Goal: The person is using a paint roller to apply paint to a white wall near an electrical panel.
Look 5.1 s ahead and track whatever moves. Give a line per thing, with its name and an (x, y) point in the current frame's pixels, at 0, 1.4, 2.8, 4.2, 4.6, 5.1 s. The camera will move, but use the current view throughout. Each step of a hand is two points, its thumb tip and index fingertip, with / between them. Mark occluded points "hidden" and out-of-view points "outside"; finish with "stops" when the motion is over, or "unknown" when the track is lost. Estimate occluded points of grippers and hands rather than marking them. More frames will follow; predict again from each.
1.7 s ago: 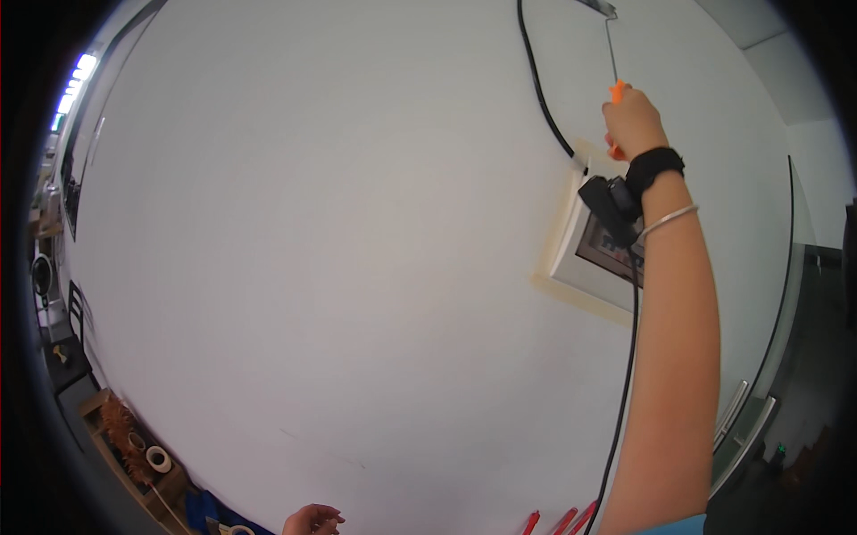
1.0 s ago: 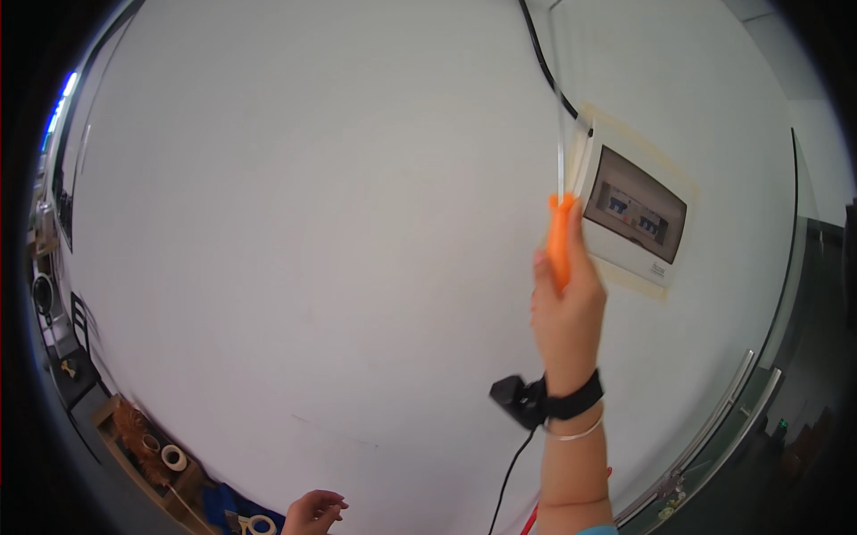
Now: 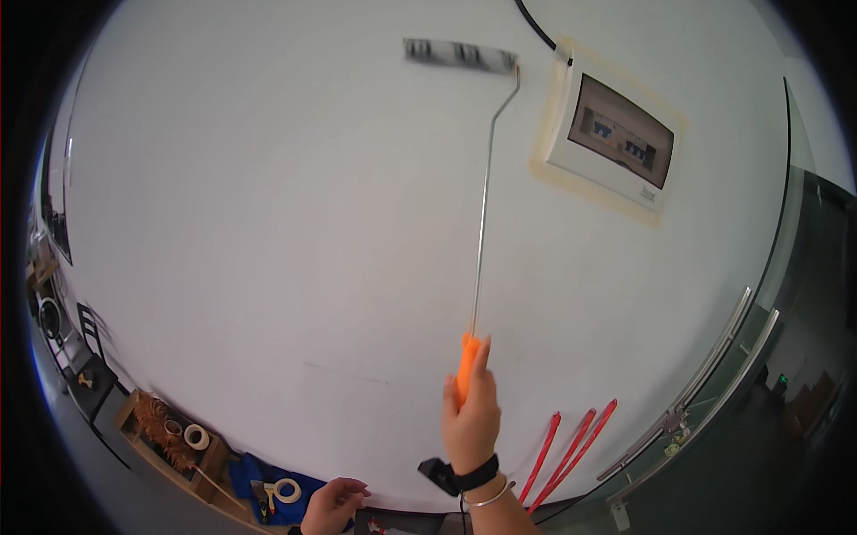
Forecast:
paint roller with orange handle: (485, 207) (509, 321) (522, 220) (445, 347) (447, 198) (452, 135)
left hand: (359, 496)/(361, 486) (362, 495)/(367, 489) (374, 495)/(376, 489) (365, 494)/(366, 489) (339, 504)/(340, 498) outside
right hand: (451, 382)/(491, 340) (452, 481)/(484, 452) (466, 374)/(505, 329) (431, 503)/(442, 483) (405, 373)/(434, 324) (400, 294)/(440, 231)

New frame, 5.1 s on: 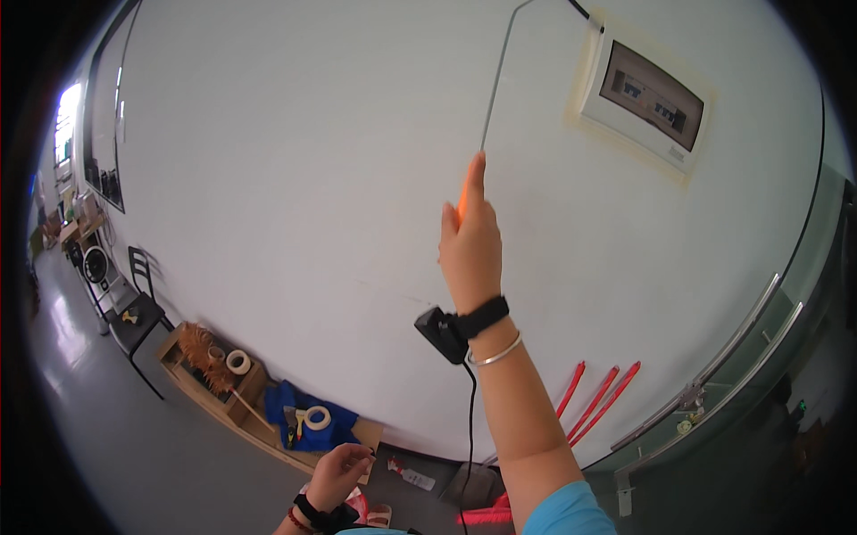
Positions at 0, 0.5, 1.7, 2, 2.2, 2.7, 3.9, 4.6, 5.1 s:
paint roller with orange handle: (497, 83) (474, 282) (459, 358) (464, 326) (475, 286) (501, 175) (500, 148) (464, 361) (500, 376)
left hand: (366, 462)/(368, 453) (385, 483)/(388, 472) (357, 452)/(361, 443) (339, 450)/(344, 442) (335, 450)/(339, 440) (327, 446)/(330, 438) (314, 445)/(318, 437) (338, 445)/(344, 438) (350, 451)/(356, 445)
right hand: (449, 208)/(485, 158) (439, 416)/(463, 385) (418, 480)/(440, 458) (416, 455)/(439, 431) (422, 423)/(448, 396) (443, 321)/(482, 278) (443, 291)/(479, 248) (427, 476)/(447, 454) (442, 494)/(465, 474)

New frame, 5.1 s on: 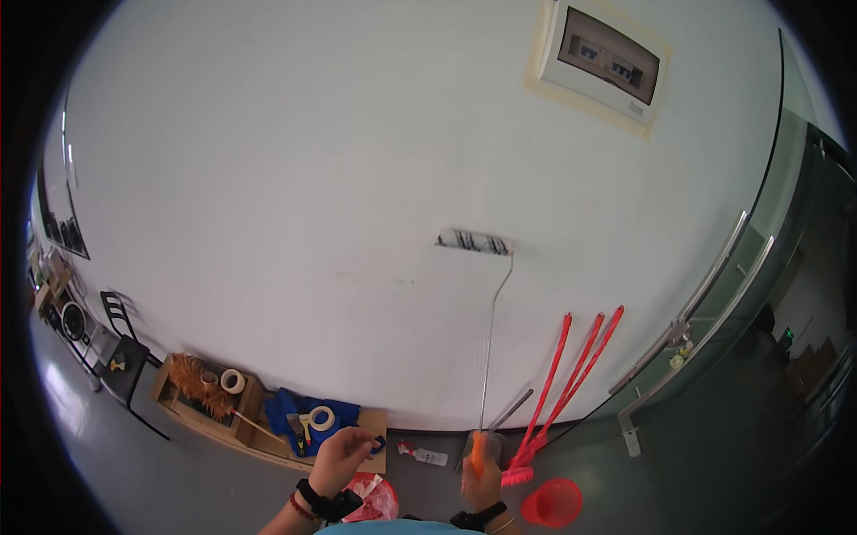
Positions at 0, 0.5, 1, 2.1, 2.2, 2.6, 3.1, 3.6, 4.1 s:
paint roller with orange handle: (490, 341) (513, 272) (536, 209) (496, 361) (494, 373) (515, 377) (549, 302) (589, 226) (579, 249)
left hand: (367, 445)/(371, 438) (370, 445)/(373, 437) (371, 445)/(375, 437) (385, 444)/(390, 436) (388, 445)/(392, 436) (400, 446)/(404, 437) (406, 448)/(408, 440) (412, 452)/(415, 445) (409, 457)/(413, 449)
right hand: (462, 466)/(478, 442) (480, 405)/(506, 373) (494, 350)/(522, 309) (484, 468)/(499, 442) (485, 478)/(499, 452) (497, 481)/(515, 457) (522, 424)/(543, 396) (560, 354)/(586, 319) (549, 374)/(575, 341)

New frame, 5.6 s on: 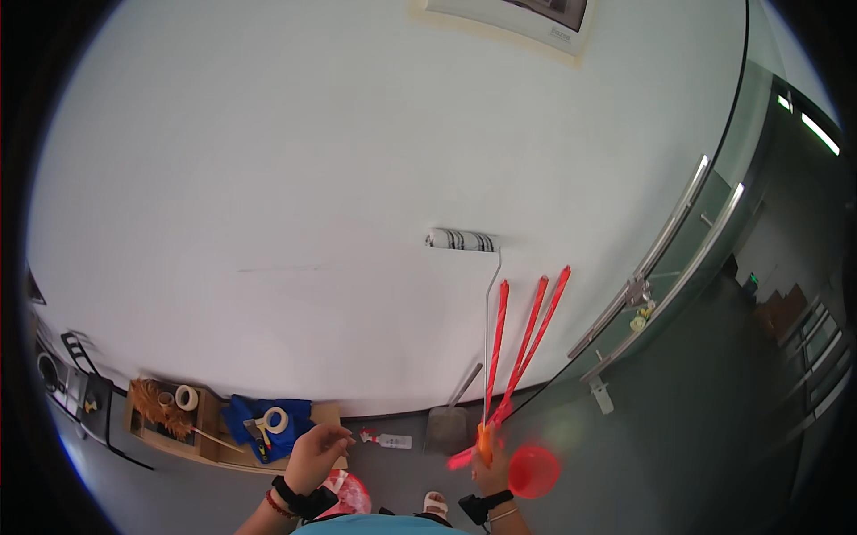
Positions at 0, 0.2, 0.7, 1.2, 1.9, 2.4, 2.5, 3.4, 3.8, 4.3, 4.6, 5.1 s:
paint roller with orange handle: (487, 337) (510, 273) (544, 170) (521, 268) (502, 351) (535, 276) (547, 252) (558, 239) (527, 320) (534, 341) (557, 299) (611, 182)
left hand: (345, 442)/(349, 434) (408, 439)/(410, 431) (416, 443)/(414, 435) (404, 436)/(404, 429) (403, 427)/(406, 419) (431, 407)/(432, 399) (442, 401)/(443, 394) (450, 399)/(449, 392) (455, 394)/(455, 389) (463, 392)/(461, 387) (457, 388)/(454, 384) (461, 379)/(458, 373)
right hand: (473, 450)/(492, 422) (497, 404)/(513, 375) (522, 319)/(545, 282) (509, 401)/(527, 376) (501, 466)/(514, 444) (524, 396)/(540, 374) (534, 373)/(549, 349) (551, 361)/(568, 333) (536, 427)/(549, 402) (536, 450)/(542, 431) (547, 405)/(557, 384) (598, 302)/(616, 272)

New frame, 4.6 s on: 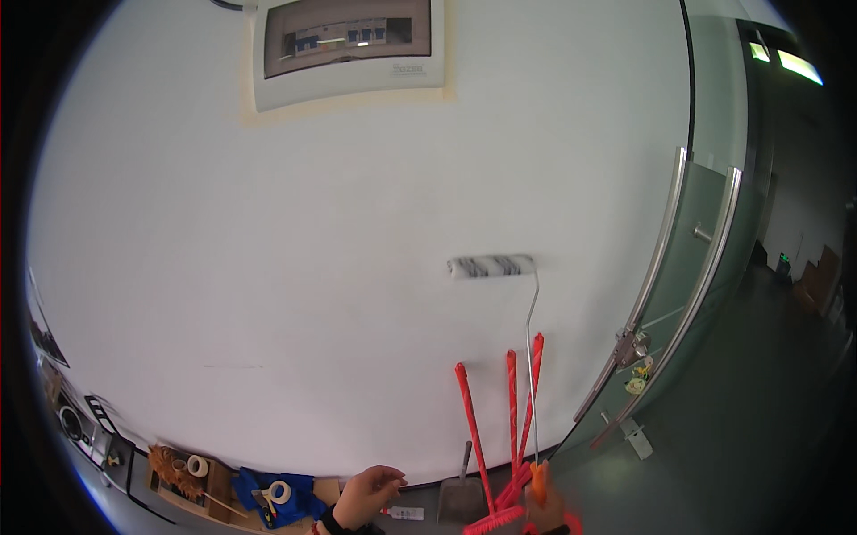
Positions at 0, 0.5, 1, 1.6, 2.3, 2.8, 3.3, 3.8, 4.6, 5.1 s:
paint roller with orange handle: (530, 372) (558, 226) (569, 101) outside outside outside (565, 142) (552, 227) (523, 363) (537, 412)
left hand: (397, 482)/(399, 476) (396, 475)/(397, 468) (392, 473)/(392, 464) (378, 468)/(378, 460) (369, 464)/(369, 458) (382, 478)/(383, 472) (387, 483)/(390, 477) (389, 492)/(390, 486) (396, 489)/(398, 482) (419, 486)/(421, 481)
right hand: (525, 490)/(537, 467) (562, 379)/(581, 339) (582, 248)/(602, 195) (566, 78)/(575, 39) outside (572, 64)/(584, 28) (567, 296)/(593, 243) (549, 386)/(572, 346) (524, 490)/(540, 463) (536, 526)/(542, 508)

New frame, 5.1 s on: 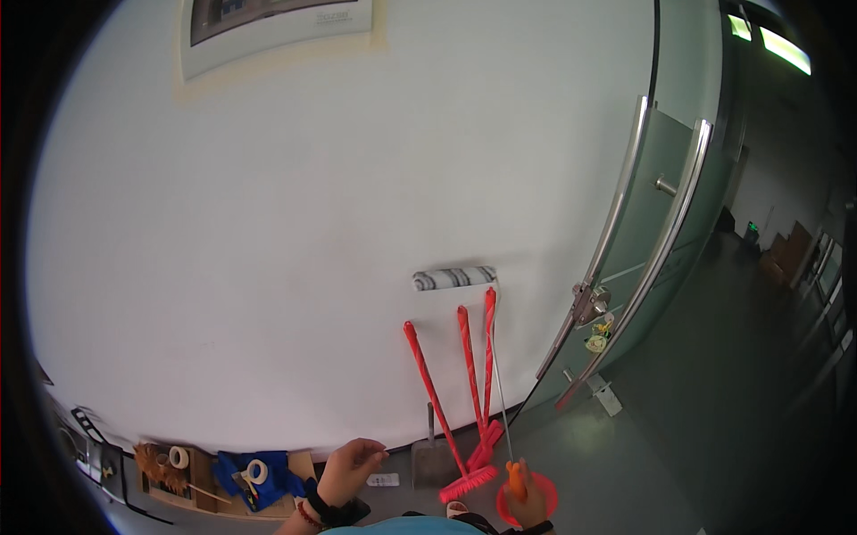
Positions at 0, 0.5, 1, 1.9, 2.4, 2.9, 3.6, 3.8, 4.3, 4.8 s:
paint roller with orange handle: (497, 372) (512, 351) (521, 237) outside outside outside (560, 50) (556, 108) (541, 215) (528, 280)
left hand: (376, 456)/(379, 450) (384, 444)/(390, 440) (392, 437)/(395, 431) (363, 430)/(365, 424) (356, 411)/(359, 405) (360, 417)/(361, 411) (375, 434)/(377, 428) (378, 445)/(381, 441) (393, 455)/(395, 449) (403, 456)/(407, 451)
right hand: (505, 492)/(509, 472) (525, 461)/(530, 442) (522, 377)/(538, 347) (553, 96)/(571, 59) outside outside (546, 155)/(552, 159) (541, 229)/(548, 230) (529, 353)/(536, 345) (525, 405)/(531, 398)

